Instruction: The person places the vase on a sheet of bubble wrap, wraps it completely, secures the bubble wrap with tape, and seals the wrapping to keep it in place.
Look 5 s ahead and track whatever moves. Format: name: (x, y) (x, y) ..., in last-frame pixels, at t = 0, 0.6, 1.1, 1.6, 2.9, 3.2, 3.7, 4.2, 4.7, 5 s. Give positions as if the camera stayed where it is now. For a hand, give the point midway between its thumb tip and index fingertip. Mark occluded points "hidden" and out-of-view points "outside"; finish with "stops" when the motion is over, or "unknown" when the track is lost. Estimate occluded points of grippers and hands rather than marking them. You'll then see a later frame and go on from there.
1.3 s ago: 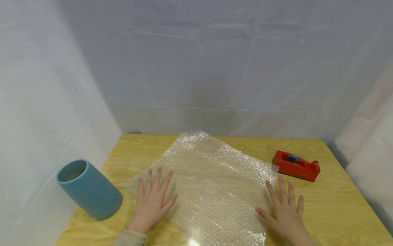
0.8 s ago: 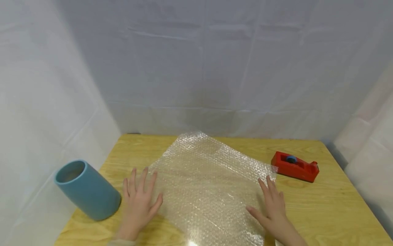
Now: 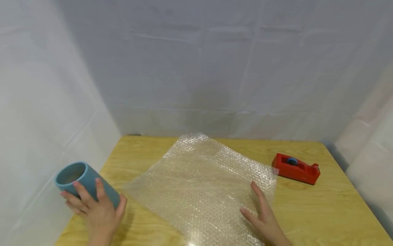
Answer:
blue cylindrical vase: (90, 192) (89, 192) (89, 191) (93, 190) (109, 197) stops
left hand: (108, 185) (82, 183) (83, 177) (86, 175) (120, 185) (149, 215) (166, 216) (169, 215) (173, 213) (176, 216)
right hand: (240, 192) (239, 194) (238, 194) (239, 195) (233, 204) (232, 205) (242, 191) (256, 182) (260, 182) (262, 179)

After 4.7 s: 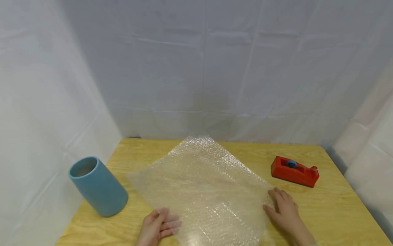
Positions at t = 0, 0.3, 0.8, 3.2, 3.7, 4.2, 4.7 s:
blue cylindrical vase: (99, 187) (99, 187) (99, 187) (99, 187) (99, 187) (99, 187) (101, 196)
clear bubble wrap sheet: (206, 195) (208, 194) (210, 194) (216, 190) stops
left hand: (165, 208) (167, 211) (166, 211) (168, 210) (139, 193) (90, 193) (88, 181)
right hand: (258, 195) (261, 192) (266, 199) (264, 212) (255, 200) (233, 192) (219, 197)

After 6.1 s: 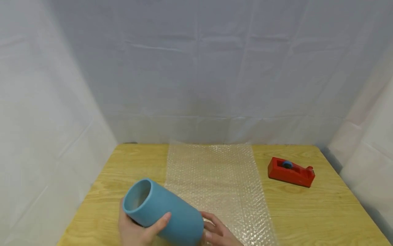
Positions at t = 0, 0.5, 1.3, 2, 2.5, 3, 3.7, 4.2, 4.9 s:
blue cylindrical vase: (165, 213) (181, 214) (212, 219) (217, 223) (214, 227) (213, 224) stops
left hand: (151, 197) (164, 201) (178, 213) (185, 217) (181, 218) (182, 215) (204, 230) (205, 233) (216, 236)
right hand: (196, 216) (203, 216) (231, 207) (236, 211) (232, 216) (232, 210) (233, 211) (224, 217) (224, 214)

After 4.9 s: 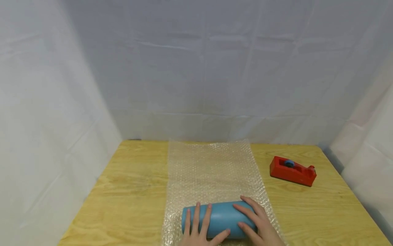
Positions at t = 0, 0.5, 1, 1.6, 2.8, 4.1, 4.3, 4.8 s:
blue cylindrical vase: (219, 219) (219, 219) (219, 218) (221, 217) (219, 212) (218, 205) stops
clear bubble wrap sheet: (215, 194) (215, 194) (216, 193) (219, 192) (218, 190) (218, 186) stops
left hand: (222, 232) (215, 223) (211, 232) (200, 225) (230, 219) (228, 205) (228, 204) (229, 199)
right hand: (229, 210) (229, 209) (228, 207) (227, 219) (227, 209) (222, 222) (223, 222) (227, 210)

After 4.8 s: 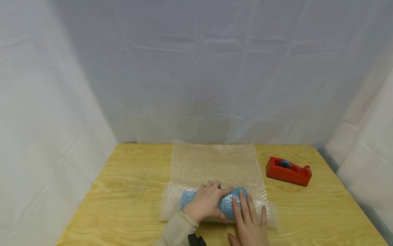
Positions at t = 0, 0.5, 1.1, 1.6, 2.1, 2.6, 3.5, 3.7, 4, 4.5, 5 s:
left hand: (226, 202) (224, 197) (223, 200) (220, 187) (221, 187) (220, 188) (220, 204) (220, 204) (219, 205) (219, 203) (220, 201)
right hand: (224, 213) (223, 208) (223, 201) (226, 195) (229, 194) (228, 202) (225, 207) (226, 203) (228, 202) (229, 200) (227, 198)

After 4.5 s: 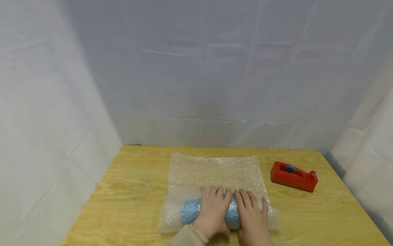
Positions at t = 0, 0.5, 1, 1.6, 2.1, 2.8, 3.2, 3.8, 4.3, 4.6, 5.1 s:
clear bubble wrap sheet: (217, 194) (217, 193) (216, 192) (215, 196) (215, 199) (215, 199) (215, 198) (215, 197) (215, 197) (215, 197) (215, 202)
left hand: (224, 210) (224, 208) (225, 198) (225, 204) (225, 206) (226, 210) (226, 210) (225, 208) (226, 208) (226, 208) (227, 212)
right hand: (233, 206) (231, 204) (228, 201) (228, 206) (229, 208) (227, 209) (227, 207) (226, 205) (225, 206) (224, 205) (222, 210)

